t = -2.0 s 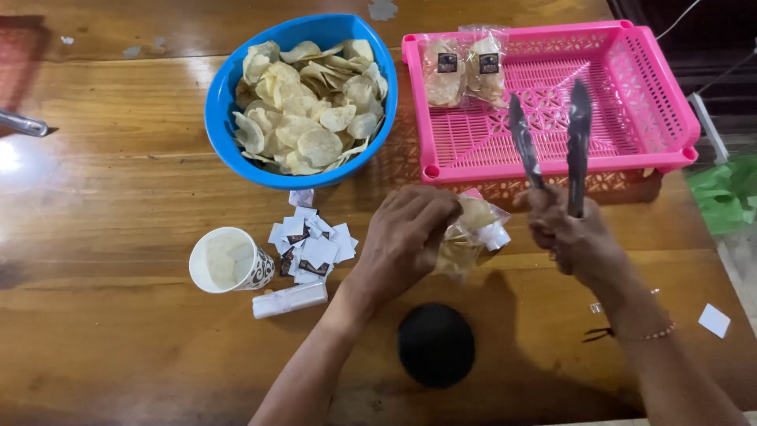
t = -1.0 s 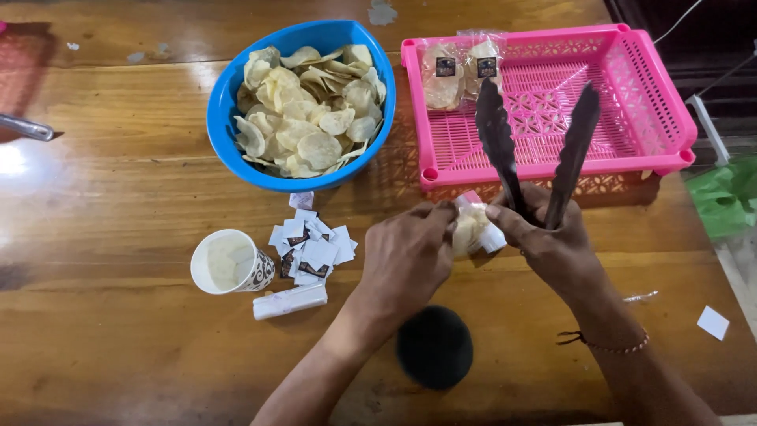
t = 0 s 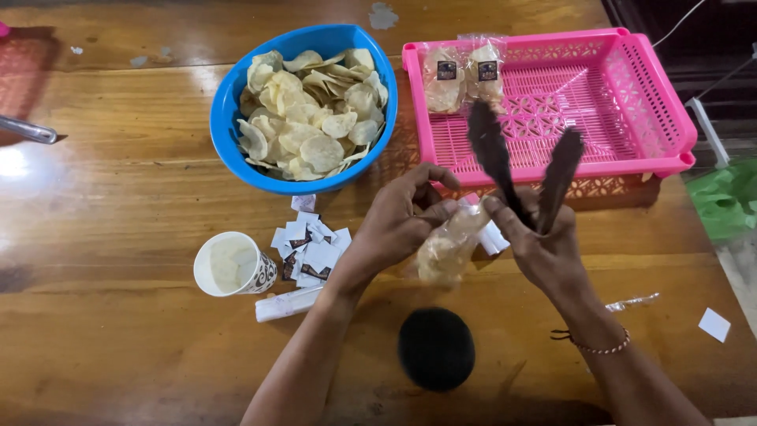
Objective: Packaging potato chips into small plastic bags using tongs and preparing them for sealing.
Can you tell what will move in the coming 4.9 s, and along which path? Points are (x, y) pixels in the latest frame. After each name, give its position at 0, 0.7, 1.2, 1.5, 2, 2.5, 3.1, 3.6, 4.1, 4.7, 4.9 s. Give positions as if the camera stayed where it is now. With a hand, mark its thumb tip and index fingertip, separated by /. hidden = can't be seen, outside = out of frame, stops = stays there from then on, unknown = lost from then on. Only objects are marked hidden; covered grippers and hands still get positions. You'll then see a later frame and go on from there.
metal tongs: (530, 183) (490, 204) (491, 185) (497, 196) (512, 184) (507, 184) (515, 183) (496, 176) (520, 177) (528, 186) (516, 185)
small clear plastic bag of chips: (450, 244) (442, 234) (447, 230) (440, 232) (444, 224) (440, 212) (452, 225) (453, 223) (452, 232) (451, 217) (454, 216)
left hand: (457, 206)/(460, 186) (467, 199)/(463, 179) (474, 205)/(465, 175) (465, 198)/(457, 177) (458, 192)/(453, 160) (469, 214)/(451, 180) (439, 213)/(438, 206) (431, 210)/(434, 205) (451, 209)/(437, 199) (460, 193)/(452, 186) (465, 191)/(452, 188)
right hand: (486, 201)/(495, 227) (465, 234)/(470, 241) (474, 216)/(481, 238) (459, 226)/(461, 241) (454, 218)/(461, 209) (461, 214)/(465, 219) (462, 212)/(468, 213) (460, 216)/(471, 219) (468, 216)/(484, 220) (484, 197)/(488, 231) (472, 207)/(470, 225)

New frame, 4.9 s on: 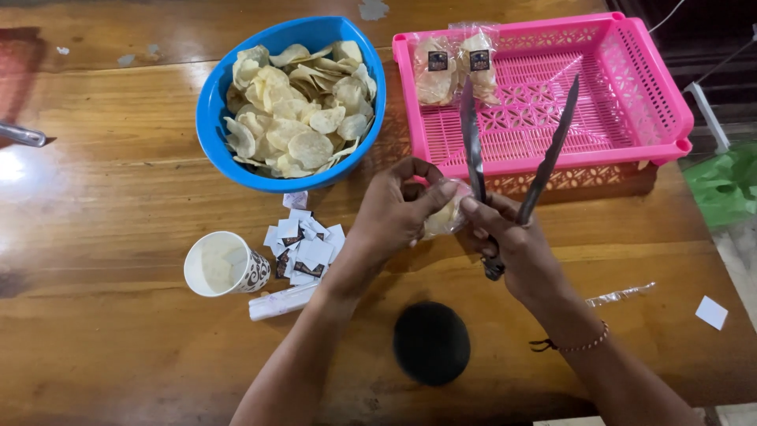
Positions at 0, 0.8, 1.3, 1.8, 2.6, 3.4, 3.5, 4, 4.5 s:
metal tongs: (507, 178) (528, 171) (530, 171) (525, 164) (552, 178) (500, 202) (520, 194) (517, 194) (566, 131)
small clear plastic bag of chips: (445, 211) (449, 216) (447, 218) (451, 227) (453, 226) (443, 228) (443, 216) (444, 216) (457, 223)
left hand: (455, 185)/(443, 182) (439, 221)/(448, 195) (433, 207)/(437, 189) (448, 228)/(455, 196) (426, 242)/(425, 241) (440, 236)/(431, 201) (460, 243)/(439, 171) (472, 254)/(472, 200) (461, 255)/(452, 209)
right hand: (463, 201)/(461, 220) (457, 208)/(471, 204) (474, 198)/(471, 186) (465, 202)/(470, 189) (491, 195)/(486, 187) (468, 222)/(473, 226) (473, 214)/(478, 224) (465, 215)/(469, 222) (510, 183)/(507, 186)

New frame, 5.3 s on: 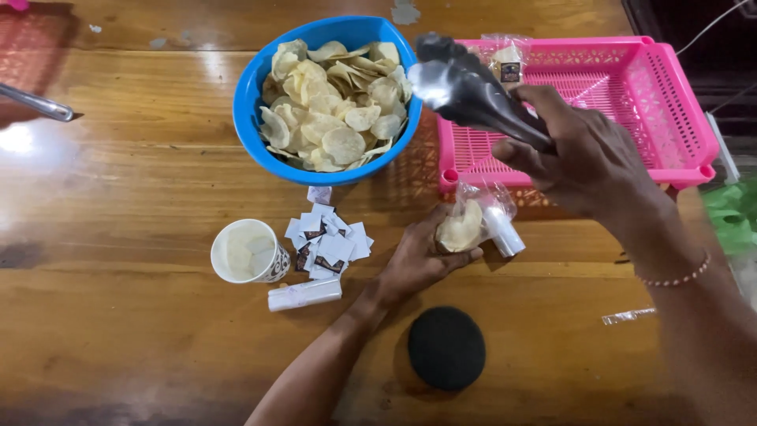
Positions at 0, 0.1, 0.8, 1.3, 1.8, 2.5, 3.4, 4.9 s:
metal tongs: (503, 112) (492, 102) (470, 99) (465, 95) (527, 102) (595, 149) (601, 200) (607, 220)
small clear plastic bag of chips: (468, 220) (468, 220) (467, 219) (465, 219) (461, 214) (442, 197) (445, 201) (456, 216)
left hand: (483, 251)/(472, 217) (482, 252)/(469, 217) (480, 252)/(468, 212) (479, 251)/(468, 217) (474, 245)/(459, 205) (431, 226)/(415, 183) (433, 227)/(425, 188) (474, 245)/(459, 205)
right hand: (497, 149)/(515, 99) (484, 150)/(499, 69) (451, 129)/(451, 90) (445, 118)/(448, 86) (528, 126)/(546, 87) (595, 167)/(598, 161) (609, 219)/(613, 183) (624, 243)/(610, 192)

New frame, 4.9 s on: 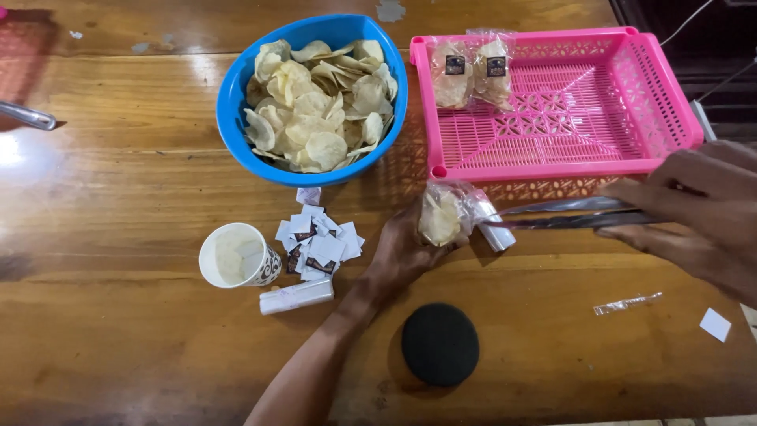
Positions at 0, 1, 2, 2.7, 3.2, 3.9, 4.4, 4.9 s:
metal tongs: (597, 212) (575, 166) (427, 104) (589, 148) (582, 196) (564, 197) (598, 191) (585, 206)
small clear plastic bag of chips: (448, 213) (452, 207) (448, 203) (439, 190) (431, 186) (451, 200) (447, 201) (446, 209)
left hand: (466, 241)/(451, 201) (463, 236)/(450, 196) (459, 232)/(446, 199) (434, 215)/(422, 184) (422, 214)/(398, 181) (454, 234)/(434, 190) (463, 237)/(457, 213) (467, 242)/(457, 215)
right hand: (614, 234)/(599, 184) (604, 191)/(581, 153) (401, 132)/(407, 105) (585, 162)/(592, 140) (580, 209)/(593, 184) (561, 223)/(568, 186) (605, 228)/(601, 158) (602, 228)/(593, 174)

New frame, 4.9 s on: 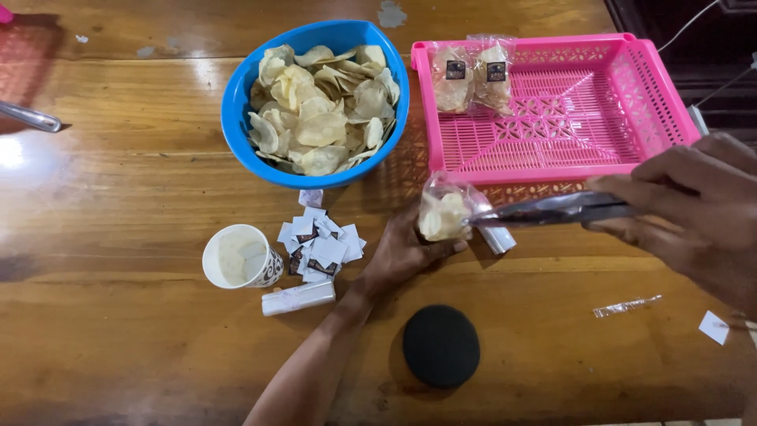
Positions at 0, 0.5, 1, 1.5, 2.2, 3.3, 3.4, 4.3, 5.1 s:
metal tongs: (585, 207) (604, 196) (607, 199) (586, 131) (419, 67) (560, 156) (564, 159) (575, 184) (547, 97)
left hand: (469, 243)/(459, 216) (463, 236)/(455, 209) (452, 229)/(433, 190) (459, 229)/(436, 194) (456, 230)/(441, 198) (457, 228)/(443, 198) (460, 231)/(441, 195) (457, 236)/(440, 198) (459, 232)/(448, 198)
right hand: (602, 229)/(594, 175) (606, 221)/(595, 176) (613, 226)/(615, 174) (578, 164)/(591, 93) (404, 91)/(405, 59) (568, 174)/(564, 140) (570, 172)/(563, 137) (577, 212)/(555, 158) (521, 141)/(548, 60)

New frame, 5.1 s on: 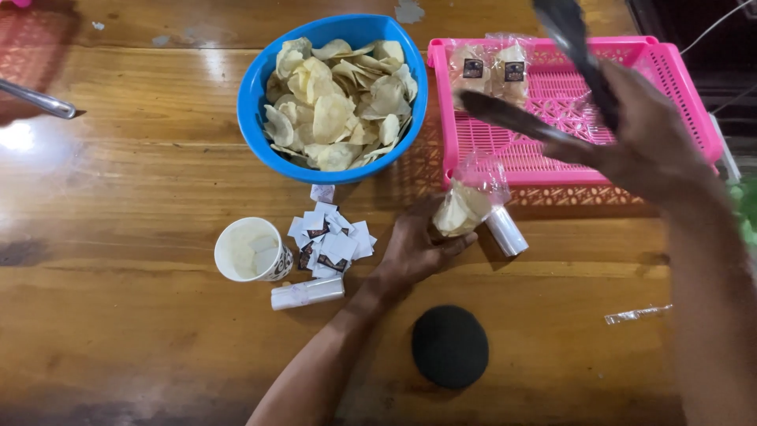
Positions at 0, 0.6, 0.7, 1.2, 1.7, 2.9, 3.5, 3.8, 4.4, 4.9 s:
metal tongs: (574, 101) (345, 95) (355, 97) (372, 96) stops
small clear plastic bag of chips: (467, 202) (460, 205) (461, 204) (475, 211) (487, 219) (468, 225) (464, 234) (476, 235) (484, 218) (480, 193)
left hand: (474, 235)/(463, 200) (474, 233)/(463, 197) (474, 235)/(466, 198) (497, 259)/(475, 190) (509, 256)/(489, 197) (494, 240)/(483, 213) (494, 226)/(493, 201) (496, 218)/(492, 199) (495, 187)/(515, 154) (484, 172)/(491, 164)
right hand: (545, 144)/(573, 63) (343, 139)/(376, 55) (361, 125)/(388, 42) (517, 212)/(495, 161) (518, 212)/(499, 168) (490, 216)/(493, 209) (486, 215)/(498, 212) (491, 209)/(505, 206) (512, 207)/(522, 190) (512, 177)/(522, 171)

